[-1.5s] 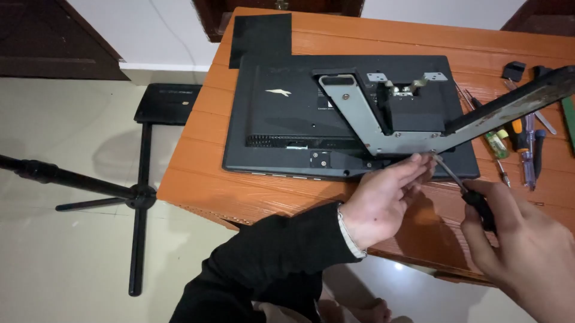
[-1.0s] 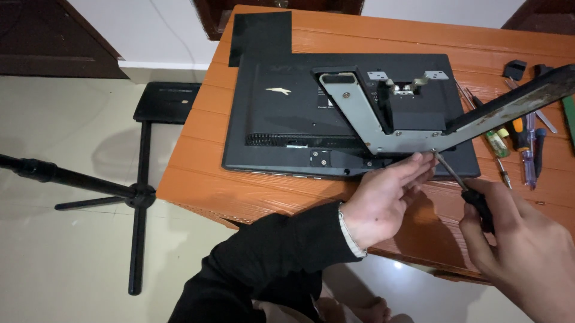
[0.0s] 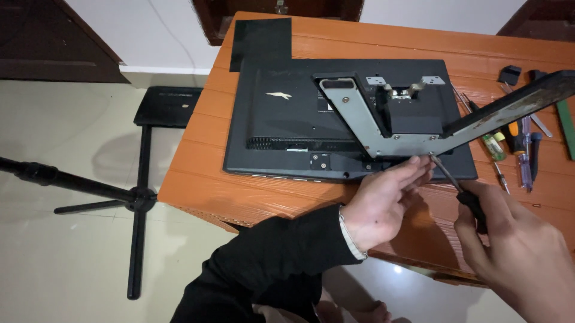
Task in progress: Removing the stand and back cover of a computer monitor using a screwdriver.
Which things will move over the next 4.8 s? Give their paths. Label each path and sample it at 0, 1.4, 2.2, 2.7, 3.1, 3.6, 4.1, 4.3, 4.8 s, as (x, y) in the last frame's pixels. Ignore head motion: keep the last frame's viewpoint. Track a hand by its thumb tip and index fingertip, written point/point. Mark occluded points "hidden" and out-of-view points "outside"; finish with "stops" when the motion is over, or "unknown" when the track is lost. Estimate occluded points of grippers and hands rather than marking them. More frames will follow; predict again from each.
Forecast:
black-handled screwdriver: (466, 197) (470, 203) (472, 197) (474, 197) (489, 189) (478, 187) (464, 170) (457, 166) (450, 164)
left hand: (418, 158)/(429, 158) (417, 157)/(429, 157) (416, 160)/(428, 158) (416, 160)/(428, 158) (412, 164)/(429, 161) (418, 170)/(434, 173) (424, 171)/(436, 167) (425, 176)/(433, 165) (423, 173)/(428, 162)
right hand: (463, 214)/(469, 187) (471, 212)/(477, 187) (471, 207)/(475, 181) (471, 207)/(474, 180) (488, 197)/(488, 184) (456, 186)/(462, 183) (446, 173)/(454, 166) (443, 168)/(447, 160) (436, 166)/(445, 155)

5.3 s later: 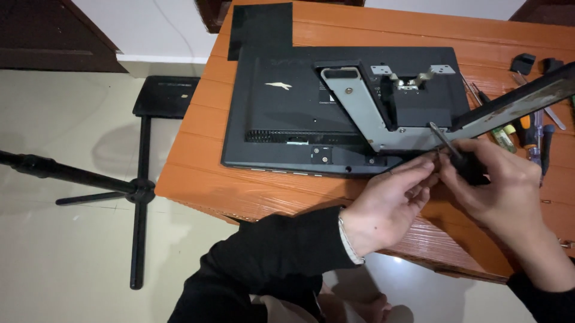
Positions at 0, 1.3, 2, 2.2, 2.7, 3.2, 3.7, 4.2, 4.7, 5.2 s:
black-handled screwdriver: (459, 157) (506, 188) (486, 196) (484, 197) (479, 198) (466, 182) (464, 183) (466, 196) (463, 187) (463, 186)
left hand: (429, 167)/(432, 157) (425, 166)/(438, 158) (425, 169)/(440, 159) (424, 169)/(438, 160) (427, 167)/(440, 159) (430, 167)/(444, 157) (430, 165)/(441, 157) (436, 166)/(442, 156) (440, 159)/(448, 156) (435, 159)/(442, 156)
right hand: (443, 159)/(453, 149) (490, 195)/(491, 166) (478, 204)/(473, 172) (475, 204)/(471, 172) (471, 203)/(470, 173) (462, 204)/(466, 174) (465, 206)/(467, 175) (453, 211)/(472, 201) (469, 200)/(473, 193) (469, 195)/(472, 202)

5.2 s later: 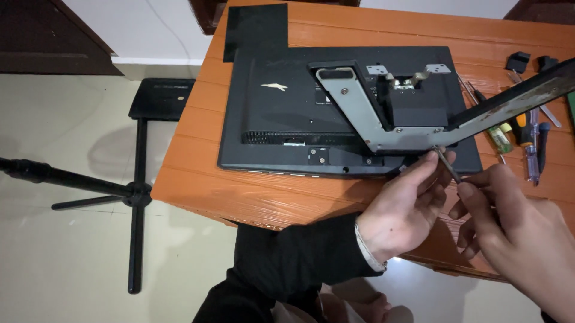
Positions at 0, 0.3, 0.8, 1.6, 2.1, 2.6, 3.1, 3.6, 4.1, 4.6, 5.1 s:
black-handled screwdriver: (459, 181) (458, 183) (465, 206) (461, 204) (461, 206) (458, 205) (454, 206) (452, 206) (449, 211) (453, 209) (441, 208)
left hand: (432, 155)/(438, 152) (432, 156)/(440, 151) (434, 156)/(440, 152) (431, 160)/(435, 154) (432, 169)/(448, 159) (435, 170)/(446, 161) (435, 171)/(444, 161) (431, 171)/(440, 159) (431, 173)/(438, 163) (431, 170)/(444, 159) (431, 172)/(447, 159)
right hand: (465, 190)/(468, 198) (466, 188)/(467, 199) (461, 239)/(485, 199) (463, 243)/(473, 217) (463, 241)/(478, 220) (443, 245)/(469, 220) (454, 255)/(471, 228) (457, 300)/(445, 244) (448, 307)/(443, 262) (447, 300)/(471, 250) (426, 269)/(477, 251)

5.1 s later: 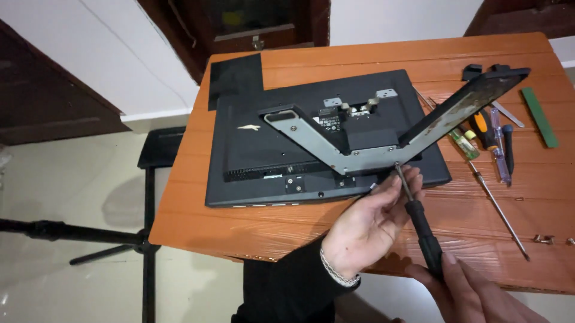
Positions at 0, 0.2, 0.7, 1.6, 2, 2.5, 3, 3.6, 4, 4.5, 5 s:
left hand: (396, 184)/(411, 170) (396, 182)/(407, 168) (396, 180)/(402, 167) (393, 173)/(407, 163) (395, 175)/(406, 162) (393, 176)/(403, 164) (392, 171)/(412, 164) (391, 173)/(403, 169) (390, 175)/(399, 172) (394, 173)/(410, 170) (394, 180)/(407, 171)
right hand: (415, 281)/(455, 256) (409, 270)/(455, 262) (426, 303)/(418, 262) (401, 273)/(445, 267) (405, 256)/(452, 285) (404, 309)/(414, 255) (413, 271)/(441, 241) (402, 252)/(436, 254) (405, 299)/(414, 248) (413, 302)/(449, 239) (417, 279)/(428, 255)

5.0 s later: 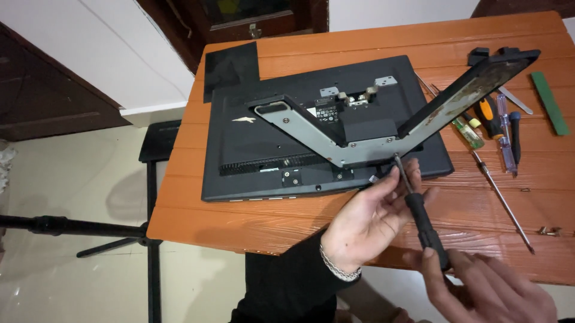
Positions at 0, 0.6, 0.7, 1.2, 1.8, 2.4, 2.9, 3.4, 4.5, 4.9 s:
black-handled screwdriver: (419, 211) (416, 214) (415, 213) (418, 213) (427, 211) (426, 205) (424, 203) (424, 204) (443, 202) (430, 204)
left hand: (394, 173)/(407, 164) (387, 168)/(402, 169) (387, 170)/(403, 171) (385, 169)/(414, 169) (384, 170)/(413, 168) (249, 181)/(251, 161) (282, 61)/(285, 54) (339, 81)/(333, 68) (346, 87)/(340, 70) (332, 65)/(330, 65)
right hand: (417, 276)/(428, 252) outside/(427, 251) outside/(426, 251) (414, 284)/(435, 244) (430, 267)/(438, 241) (402, 317)/(447, 222) (428, 237)/(449, 221) (425, 230)/(457, 228) (452, 227)/(477, 230) (446, 238)/(453, 218)

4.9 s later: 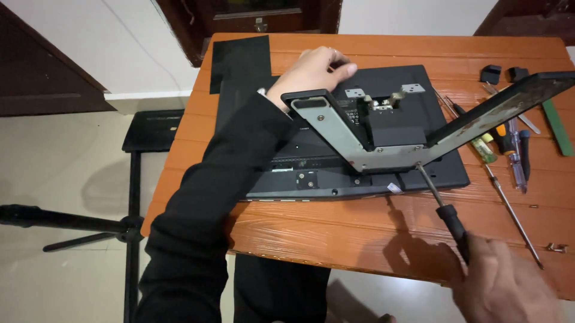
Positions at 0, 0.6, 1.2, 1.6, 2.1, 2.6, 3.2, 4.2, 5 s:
black-handled screwdriver: (450, 218) (449, 218) (433, 214) (442, 215) (452, 217) (464, 218) (479, 217) (467, 223) (477, 218)
V-shaped monitor stand: (397, 149) (398, 149) (370, 150) (378, 152) (373, 149) (400, 152) (408, 155) (411, 159) (409, 154)
left hand: (357, 68)/(352, 69) (349, 98)/(347, 76) (330, 95)/(347, 77) (351, 98)/(351, 73) (342, 119)/(369, 73) (370, 141)/(391, 91) (388, 140)/(422, 114) (379, 145)/(432, 117) (376, 157)/(429, 118)
right hand: (466, 253)/(474, 233) (454, 240)/(473, 236) (450, 230)/(444, 252) (454, 239)/(462, 244) (465, 239)/(472, 235) (481, 241)/(482, 236) (489, 241)/(503, 232) (465, 238)/(487, 231) (484, 242)/(493, 233)

